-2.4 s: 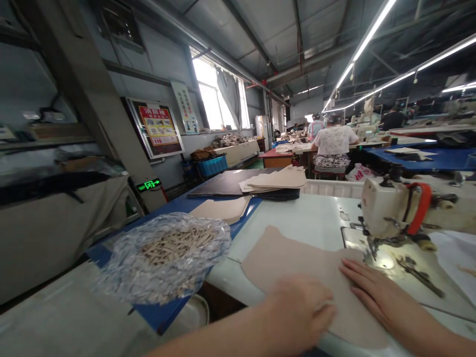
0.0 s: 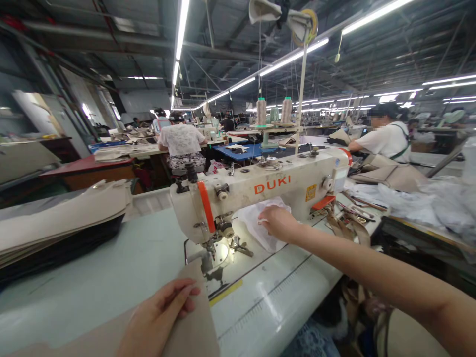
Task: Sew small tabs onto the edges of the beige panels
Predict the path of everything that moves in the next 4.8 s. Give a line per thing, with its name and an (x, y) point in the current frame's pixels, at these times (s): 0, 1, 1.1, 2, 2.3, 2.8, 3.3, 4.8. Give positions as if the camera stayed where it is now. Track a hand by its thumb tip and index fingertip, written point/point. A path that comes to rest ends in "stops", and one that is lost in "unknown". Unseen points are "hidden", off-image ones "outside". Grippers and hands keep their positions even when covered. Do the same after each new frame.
small beige tab: (196, 286) (197, 285) (197, 285) (197, 287) (199, 285) (200, 290) (193, 295) (199, 290)
small gold ring: hidden (253, 233) (248, 242) (203, 283) (202, 283) (202, 288) stops
left hand: (193, 287)/(194, 286) (196, 286)/(198, 283) (197, 286)/(199, 286) (192, 289)/(196, 289) (193, 287)/(198, 286) (200, 292)/(197, 295) (192, 283)/(194, 293) (200, 293)/(194, 292)
right hand: (263, 223)/(260, 224) (251, 236)/(250, 234) (245, 244)/(246, 241) (204, 284)/(209, 275) (203, 283)/(207, 278) (197, 290)/(202, 286) (197, 292)/(204, 286) (208, 288)/(210, 292)

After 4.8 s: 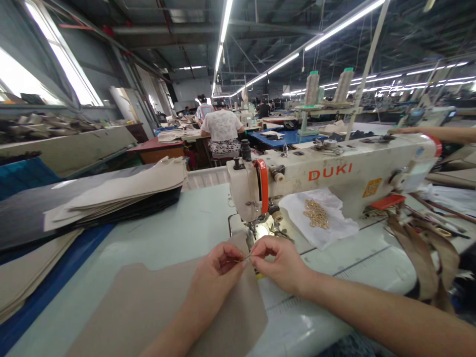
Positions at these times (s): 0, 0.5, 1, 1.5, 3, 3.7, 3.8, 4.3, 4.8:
beige panel: (171, 310) (171, 310) (164, 319) (172, 337) (176, 328) stops
left hand: (247, 263)/(241, 260) (242, 265)/(238, 265) (235, 261)/(237, 243) (240, 282)/(241, 254) (248, 259)/(250, 267) (248, 260)/(250, 265) (247, 259)/(250, 267) (250, 257)/(253, 264) (250, 257)/(252, 263)
right hand: (253, 260)/(256, 264) (248, 264)/(247, 263) (256, 266)/(258, 265) (248, 260)/(251, 261) (261, 269)/(260, 265) (260, 292)/(262, 292) stops

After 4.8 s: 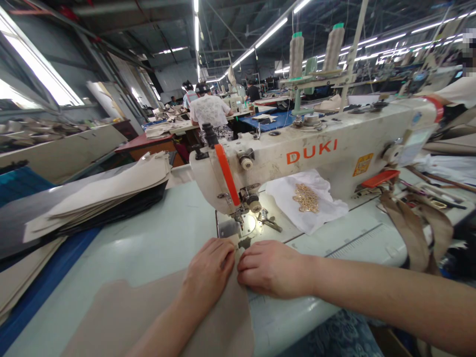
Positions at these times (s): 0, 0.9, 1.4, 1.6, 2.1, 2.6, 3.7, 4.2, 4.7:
beige panel: (162, 321) (162, 321) (161, 329) (160, 329) (162, 321) (176, 289) (176, 295) (172, 298) (173, 291)
small beige tab: (237, 251) (236, 252) (235, 252) (236, 250) (238, 246) (241, 227) stops
left hand: (233, 250)/(236, 256) (233, 251)/(237, 256) (234, 251)/(236, 258) (233, 252)/(238, 257) (235, 250)/(241, 249) (238, 232)/(244, 230) stops
right hand: (244, 286)/(247, 285) (243, 285)/(243, 280) (242, 283)/(242, 279) (242, 277)/(245, 273) (244, 263)/(247, 262) (248, 245)/(249, 244) (247, 243)/(248, 242) (249, 249)/(249, 248) (246, 245)/(249, 246)

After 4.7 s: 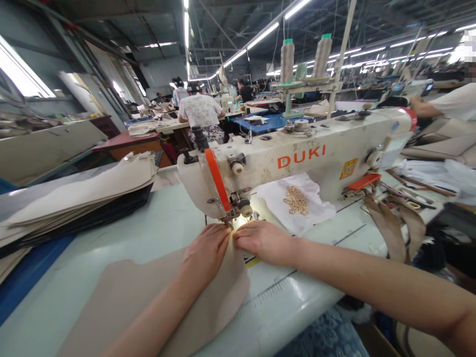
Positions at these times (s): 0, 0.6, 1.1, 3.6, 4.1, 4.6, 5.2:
beige panel: (158, 302) (157, 304) (158, 314) hidden outside stops
beige panel: (86, 184) (86, 184) (86, 184) (86, 184) (69, 207) (191, 296) (177, 340)
left hand: (230, 236)/(235, 233) (230, 235)/(233, 232) (225, 244)/(231, 240) unknown

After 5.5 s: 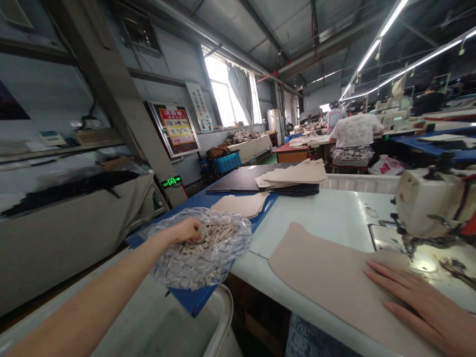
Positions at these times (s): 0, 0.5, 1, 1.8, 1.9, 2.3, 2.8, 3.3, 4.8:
beige panel: (344, 279) (344, 279) (333, 269) (377, 239) stops
small beige tab: hidden (207, 227) (278, 234) (412, 258) (415, 257) (393, 248) (393, 247) (397, 248) (394, 245)
small gold ring: hidden hidden hidden hidden hidden hidden hidden outside (401, 247)
left hand: (209, 237)/(202, 238) (207, 236)/(205, 228) (280, 234)/(273, 234) (411, 261)/(408, 262) (416, 260)/(411, 265) (400, 252)/(390, 253) (400, 252)/(392, 253) (405, 252)/(396, 253) (391, 246)/(391, 252)
right hand: (386, 308)/(366, 271) (385, 306)/(365, 270) (382, 295)/(361, 268) (418, 262)/(409, 261) (419, 262)/(412, 262) outside unknown

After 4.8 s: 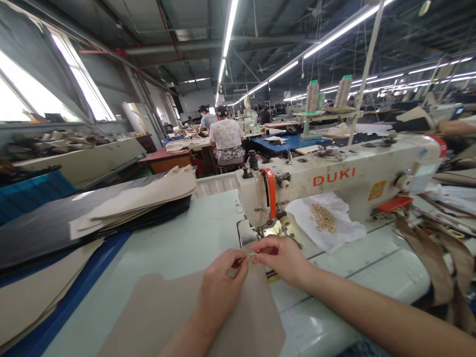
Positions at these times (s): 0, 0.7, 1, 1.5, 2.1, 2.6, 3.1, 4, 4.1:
small beige tab: (248, 255) (252, 259) (250, 257) (251, 259) (252, 257) (249, 264) stops
small gold ring: (254, 254) (255, 256) (254, 256) (254, 255) (253, 258) (253, 260) (251, 259) (246, 263) (247, 262)
left hand: (246, 259)/(248, 264) (249, 265)/(253, 271) (245, 261)/(249, 265) (248, 265)/(253, 267) (248, 263)/(255, 265) (252, 258)/(244, 259) (251, 258)/(252, 255) (242, 268)/(244, 268) (244, 267)/(244, 267)
right hand: (254, 259)/(251, 253) (263, 258)/(251, 255) (259, 258)/(250, 254) (258, 255)/(253, 252) (259, 258)/(245, 258) (251, 263)/(256, 258) (251, 259)/(255, 255) (254, 277)/(252, 267) (255, 272)/(253, 271)

